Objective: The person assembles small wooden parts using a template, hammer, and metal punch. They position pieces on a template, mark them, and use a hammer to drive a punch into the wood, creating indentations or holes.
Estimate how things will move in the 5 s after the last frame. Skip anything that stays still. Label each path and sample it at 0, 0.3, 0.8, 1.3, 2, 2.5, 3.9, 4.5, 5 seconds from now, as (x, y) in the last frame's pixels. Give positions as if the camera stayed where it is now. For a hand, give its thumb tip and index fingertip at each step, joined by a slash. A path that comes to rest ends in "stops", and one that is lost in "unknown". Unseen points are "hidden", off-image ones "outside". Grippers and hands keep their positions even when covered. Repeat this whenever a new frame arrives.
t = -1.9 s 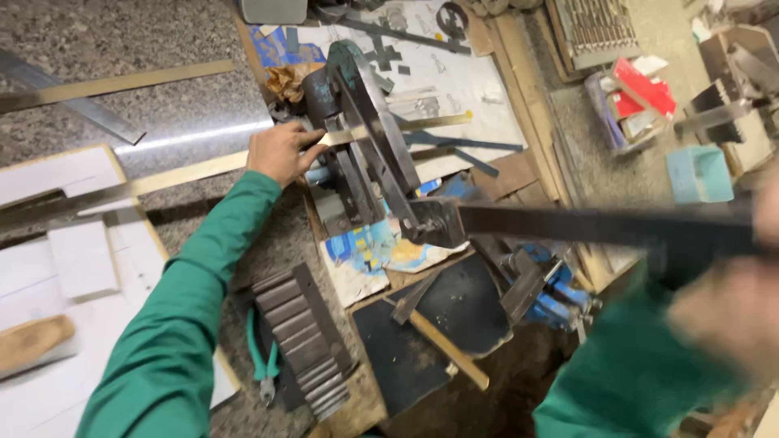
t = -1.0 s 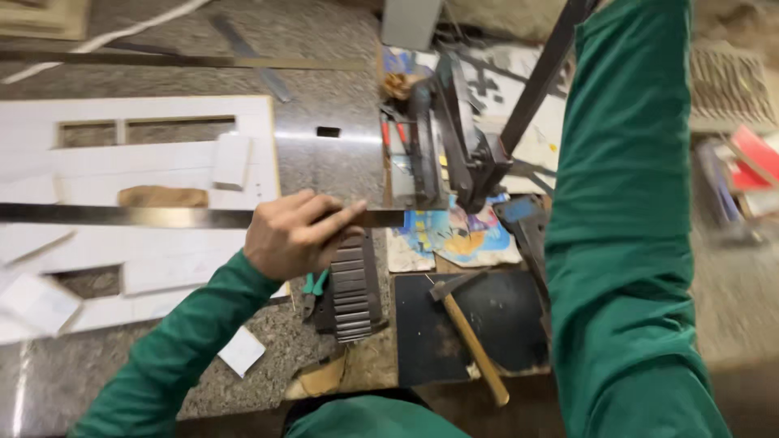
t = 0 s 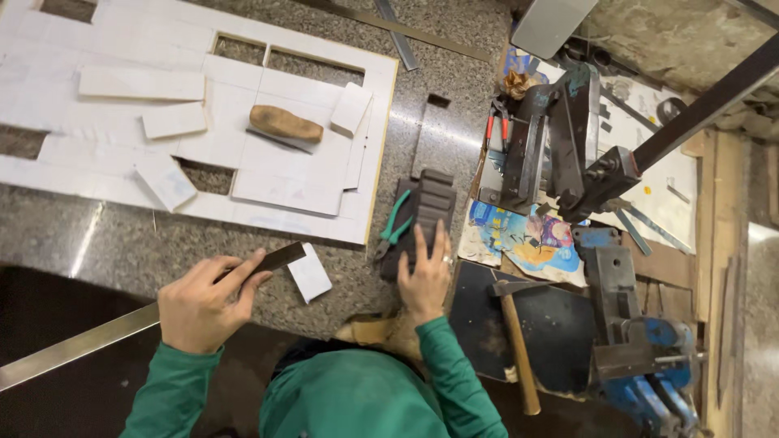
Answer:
long steel strip: (122, 327) (78, 318) (20, 348) outside (97, 327) (235, 387) (287, 389) (491, 393) (539, 315)
grooved steel block: (426, 221) (421, 170) (354, 234) stops
green-handled pliers: (394, 225) (376, 167) (339, 206) stops
small white-faced plywood piece: (309, 273) (309, 273) (335, 251) (343, 261) (421, 300) (410, 346) stops
wooden-handled hammer: (517, 341) (517, 341) (517, 341) (517, 341) (517, 341) (466, 327) (497, 412) stops
left hand: (265, 272)/(261, 247) (239, 270)/(236, 245) (230, 259)/(223, 239) (236, 256)/(236, 237) (298, 305)/(296, 306) (368, 361)/(363, 361) (416, 400)/(424, 377) (493, 399)/(503, 382) (529, 323)/(546, 310)
right hand: (404, 252)/(418, 221) (392, 224)/(400, 206) (338, 272)/(343, 238) (350, 281)/(340, 248) (437, 323)/(422, 285) (460, 347)/(456, 317) (440, 403)/(434, 387) outside/(556, 437) outside

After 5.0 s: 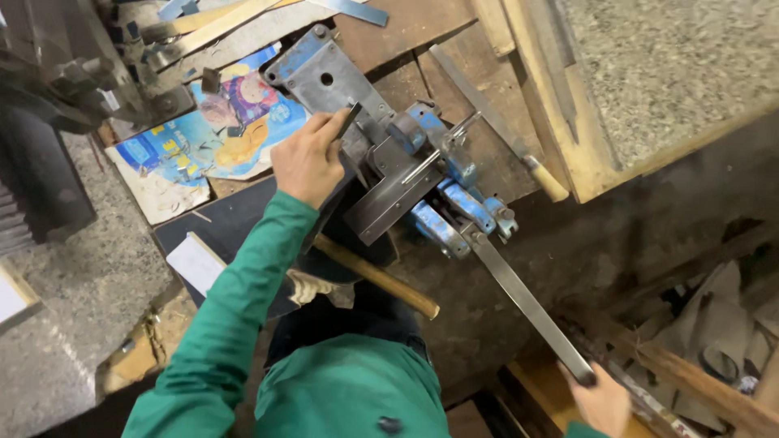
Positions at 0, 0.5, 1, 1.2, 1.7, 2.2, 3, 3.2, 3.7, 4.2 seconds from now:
long steel strip: (344, 122) (188, 328) (200, 278) (193, 306) (216, 220) (37, 397) (86, 340) (97, 334) (101, 318) (110, 313)
steel lever of blue bender: (531, 307) (545, 304) (563, 309) (544, 287) (509, 277) (491, 265) stops
left hand: (337, 141)/(348, 109) (346, 125)/(365, 92) (347, 124)/(368, 96) (340, 118)/(362, 91) (233, 237)/(254, 166) (170, 312)/(185, 281) (199, 283)/(203, 255) (198, 284)/(205, 258) (204, 282)/(206, 248) (202, 279)/(207, 248)
right hand: (564, 366)/(583, 363) (583, 359)/(603, 360) (608, 348)/(595, 343) (581, 342)/(597, 331) (500, 291)/(514, 274) (194, 291)/(146, 281) (231, 247)/(208, 231) (232, 246)/(211, 234) (249, 237)/(236, 223) (254, 238)/(239, 228)

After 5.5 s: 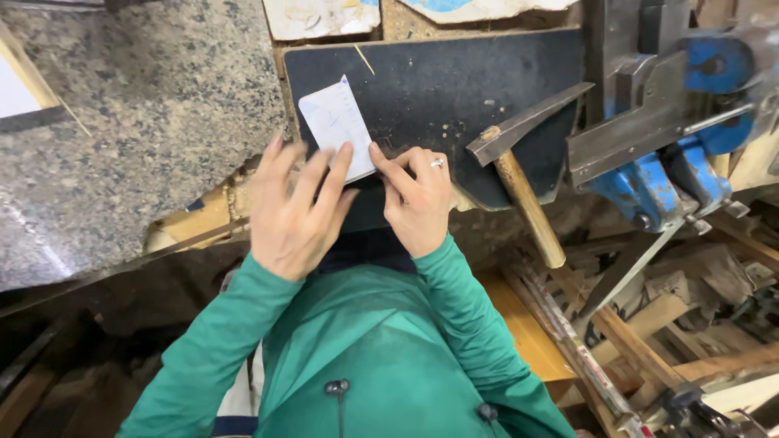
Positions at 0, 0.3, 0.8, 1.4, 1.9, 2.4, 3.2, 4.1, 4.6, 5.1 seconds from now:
long steel strip: (183, 246) (157, 259) (286, 263) (191, 372) (309, 312) (250, 386) (248, 385) outside outside outside
small white-faced plywood piece: (337, 128) (343, 133) (318, 157) (308, 242) (368, 185) (379, 243) (372, 222) (369, 32) stops
wooden-handled hammer: (523, 198) (523, 198) (523, 198) (523, 198) (523, 198) (523, 198) (523, 198) (523, 198) (523, 198) (498, 119)
left hand: (343, 194)/(348, 146) (353, 185)/(354, 108) (321, 215)/(317, 120) (218, 289)/(330, 167) (349, 261)/(373, 232) (300, 238)/(320, 217) (300, 230)/(316, 193) (242, 191)/(193, 136) (46, 178)/(5, 122) outside
right hand: (384, 174)/(371, 147) (382, 173)/(367, 145) (364, 216)/(391, 144) (360, 224)/(324, 185) (425, 190)/(403, 152) (414, 243)/(405, 209) (401, 233)/(388, 202) (283, 183)/(253, 151) (244, 205)/(229, 159) (484, 171)/(520, 139)

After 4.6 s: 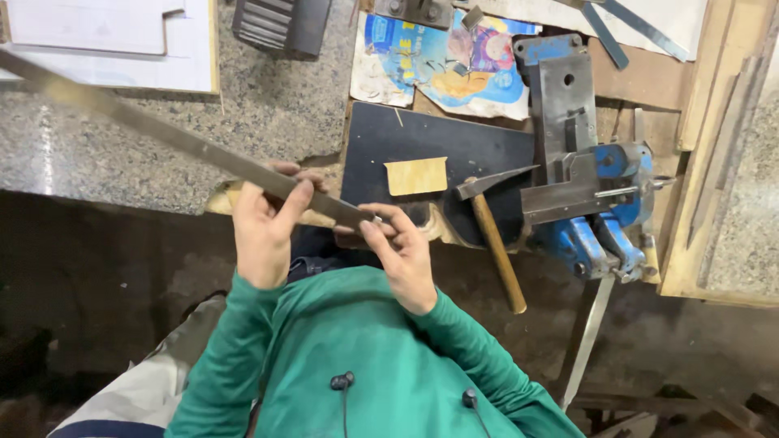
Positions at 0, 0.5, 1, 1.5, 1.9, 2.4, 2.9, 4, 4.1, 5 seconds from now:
long steel strip: (170, 139) outside outside outside outside outside (331, 19) (334, 26) (335, 17) outside
wooden-handled hammer: (493, 243) (502, 229) (365, 208) (355, 167) (326, 125) (384, 168) (350, 143) (335, 141) (340, 136) (360, 159)
left hand: (309, 192)/(300, 167) (255, 57)/(247, 37) (324, 6)/outside outside outside (327, 6)/outside (338, 8)/outside (344, 15)/outside (343, 15)/outside outside
right hand: (373, 229)/(369, 207) (492, 262)/(517, 246) (326, 251)/(370, 227) (310, 208)/(362, 186) (302, 180)/(342, 144) (347, 210)/(393, 187) (319, 192)/(351, 157) (301, 183)/(321, 143) (304, 181)/(324, 138) (335, 209)/(361, 184)

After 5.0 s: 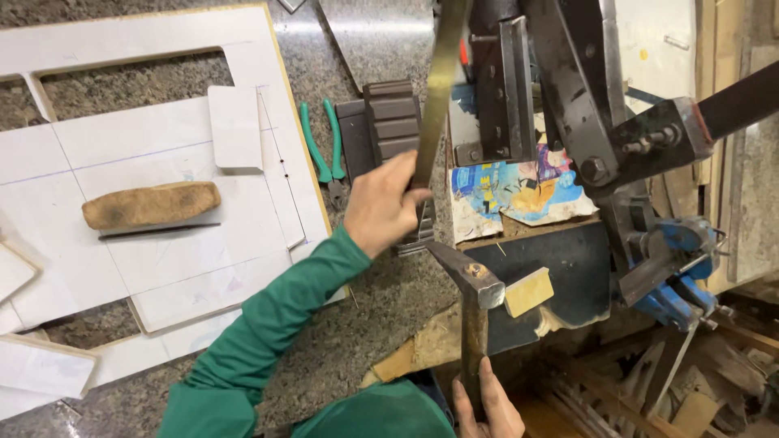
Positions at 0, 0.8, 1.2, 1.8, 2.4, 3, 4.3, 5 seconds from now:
long steel strip: (439, 85) (414, 146) (419, 150) (418, 157) (415, 157) (418, 161) (413, 156) (409, 157)
wooden-handled hammer: (475, 331) (480, 325) (483, 319) (466, 322) (455, 318) (499, 353) (489, 343) (454, 331)
left hand: (427, 194)/(425, 159) (425, 168)/(415, 142) (429, 171)/(423, 139) (426, 173)/(420, 145) (423, 171)/(417, 139) (425, 170)/(417, 135) (421, 168)/(414, 131) (419, 168)/(410, 135)
right hand: (462, 385)/(487, 360) (462, 380)/(491, 349) (465, 372)/(493, 340) (450, 367)/(476, 336) (442, 371)/(468, 344) (451, 381)/(486, 367) (451, 385)/(485, 367) (438, 378)/(465, 356)

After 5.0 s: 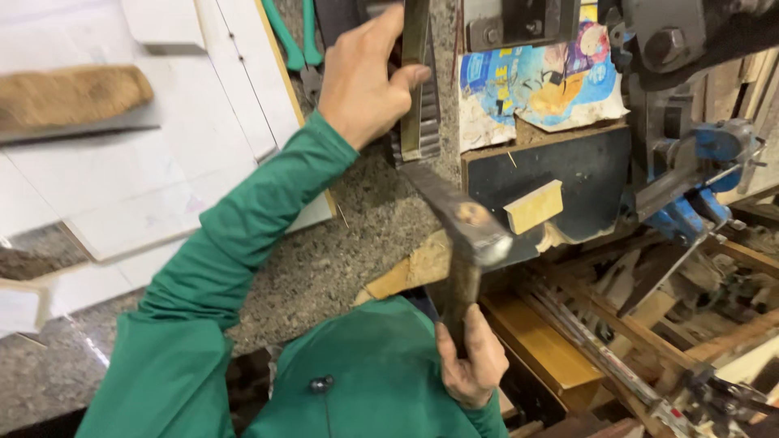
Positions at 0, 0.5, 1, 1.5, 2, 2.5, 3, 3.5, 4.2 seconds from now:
long steel strip: (414, 51) (410, 45) (406, 47) (358, 268) (477, 375) (379, 348) (353, 347) (286, 363) (316, 330)
small white-faced plywood piece: (533, 207) (533, 207) (533, 207) (533, 207) (533, 207) (533, 207) (533, 207) (489, 253) (481, 238)
wooden-handled hammer: (464, 270) (450, 258) (554, 221) (574, 185) (549, 223) stops
left hand: (427, 68)/(415, 16) (423, 63)/(412, 13) (420, 86)/(409, 44) (382, 282)/(369, 277) (471, 314)/(456, 310) (468, 320)/(462, 307) (451, 326)/(437, 315) (389, 305)/(394, 298) (390, 301)/(418, 274)
right hand: (445, 323)/(476, 303) (434, 315)/(462, 293) (535, 268)/(569, 242) (586, 227)/(604, 196) (565, 383)/(572, 372) (540, 308)/(542, 300) (526, 291)/(528, 288) (490, 278)/(490, 247) (473, 267)/(518, 252)

